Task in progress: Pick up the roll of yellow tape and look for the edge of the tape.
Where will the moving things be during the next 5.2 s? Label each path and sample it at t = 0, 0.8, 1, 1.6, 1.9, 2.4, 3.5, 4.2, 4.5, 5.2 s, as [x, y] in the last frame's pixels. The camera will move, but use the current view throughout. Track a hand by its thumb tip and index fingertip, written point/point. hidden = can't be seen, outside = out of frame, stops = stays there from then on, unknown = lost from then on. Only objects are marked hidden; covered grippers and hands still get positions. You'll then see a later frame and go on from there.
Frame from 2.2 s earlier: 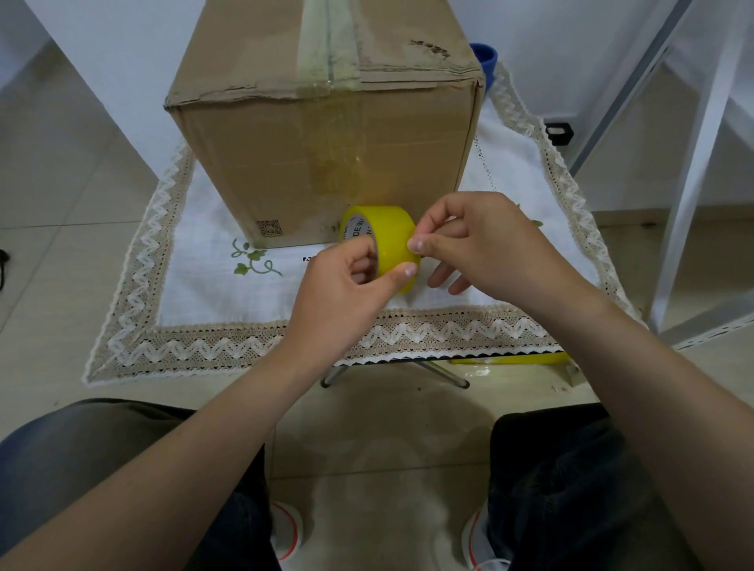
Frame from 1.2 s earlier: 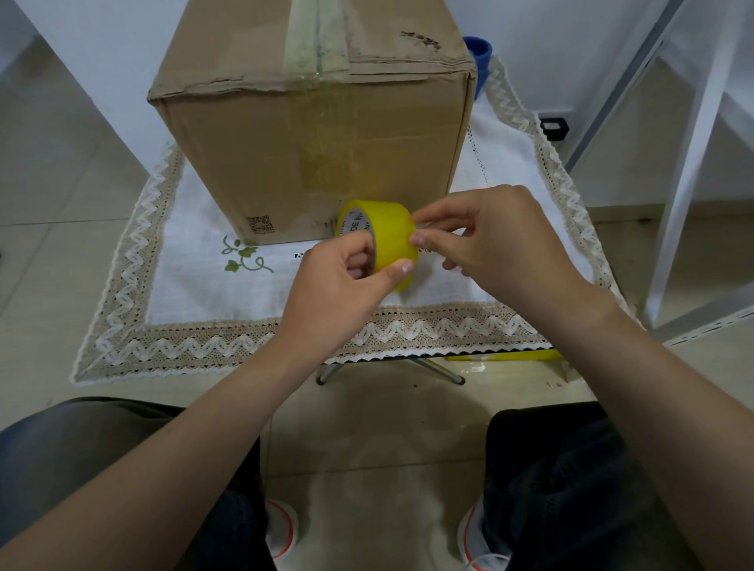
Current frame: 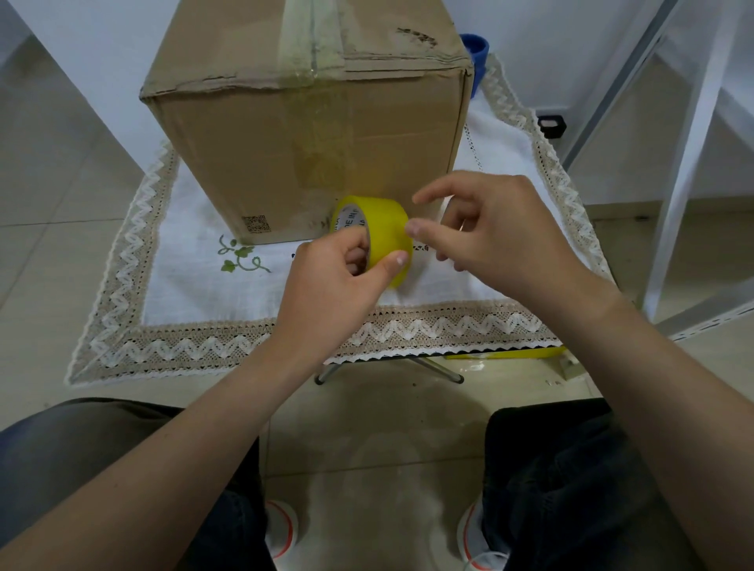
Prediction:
roll of yellow tape: [372, 235] [382, 238] [377, 236] [377, 238] [376, 238] [383, 238] [374, 242] [386, 251] [390, 260] [394, 273]
left hand: [401, 250]/[390, 258] [405, 257]/[383, 272] [399, 246]/[368, 268] [404, 250]/[372, 275] [406, 246]/[377, 266] [404, 236]/[376, 264] [405, 240]/[372, 271] [405, 238]/[371, 278] [393, 224]/[359, 271] [389, 214]/[370, 267]
right hand: [408, 222]/[413, 209] [418, 238]/[426, 244] [417, 209]/[423, 220] [417, 210]/[411, 224] [408, 220]/[405, 222] [414, 211]/[416, 215] [403, 218]/[414, 195] [409, 217]/[406, 224] [407, 210]/[406, 218] [408, 193]/[404, 200]

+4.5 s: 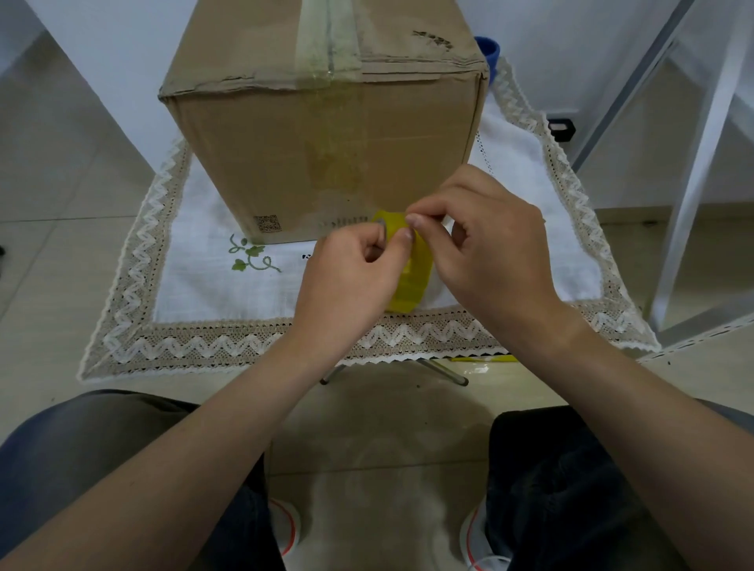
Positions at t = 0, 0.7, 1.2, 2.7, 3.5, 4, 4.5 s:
roll of yellow tape: [403, 261] [407, 275] [406, 280] [412, 264] [403, 271] stops
left hand: [406, 226]/[372, 272] [403, 216]/[383, 268] [406, 218]/[390, 279] [388, 194]/[397, 185] [386, 197]/[393, 199] [375, 206]/[351, 172] [380, 210]/[368, 206]
right hand: [420, 212]/[419, 220] [422, 195]/[418, 202] [422, 194]/[419, 201] [415, 203]/[424, 167] [411, 204]/[412, 182] [412, 200]/[428, 133] [414, 198]/[429, 136]

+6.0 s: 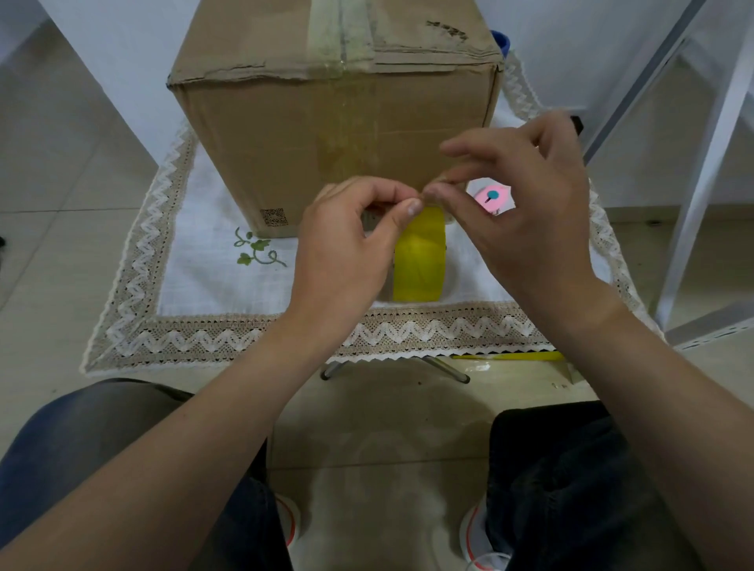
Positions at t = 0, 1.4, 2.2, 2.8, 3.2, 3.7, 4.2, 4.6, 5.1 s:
roll of yellow tape: [418, 254] [418, 253] [413, 259] [416, 260] [411, 260] [411, 264] [419, 256] [427, 245] [428, 230]
left hand: [415, 200]/[421, 195] [417, 208]/[391, 189] [389, 176]/[407, 195] [407, 212]/[409, 197] [402, 200]/[410, 194] [410, 211]/[411, 204] [407, 216]/[403, 242] [424, 241]/[430, 243] [426, 242]/[422, 236]
right hand: [437, 178]/[454, 145] [414, 211]/[409, 195] [418, 207]/[416, 211] [423, 199]/[410, 207] [417, 201]/[407, 205] [405, 212]/[410, 215] [426, 189]/[422, 203] [437, 188]/[438, 198] [428, 184]/[437, 188]

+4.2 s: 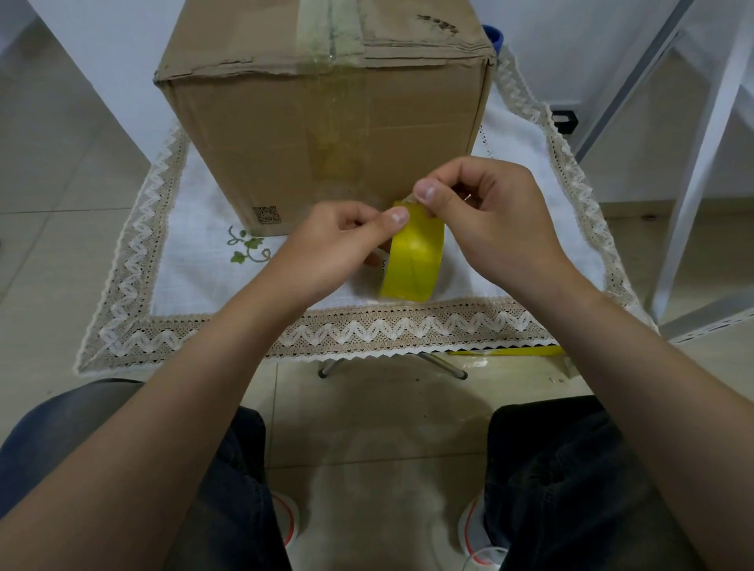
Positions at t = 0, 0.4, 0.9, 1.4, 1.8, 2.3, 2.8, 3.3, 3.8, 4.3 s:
roll of yellow tape: [412, 252] [420, 242] [421, 226] [416, 232] [408, 234] [465, 218] [544, 176] [530, 180] [580, 190] [580, 190]
left hand: [399, 212]/[397, 239] [417, 237]/[423, 239] [419, 238]/[415, 232] [414, 214]/[404, 239] [395, 212]/[392, 243] [417, 200]/[445, 239] [414, 220]/[430, 241] [403, 220]/[423, 243] [404, 221]/[422, 248] [403, 230]/[424, 250]
right hand: [418, 185]/[414, 199] [429, 184]/[430, 194] [420, 180]/[428, 184] [414, 193]/[417, 226] [407, 198]/[419, 237] [448, 199]/[496, 221] [529, 185]/[557, 198] [493, 185]/[525, 159] [472, 198]/[490, 186] [475, 205]/[470, 179]

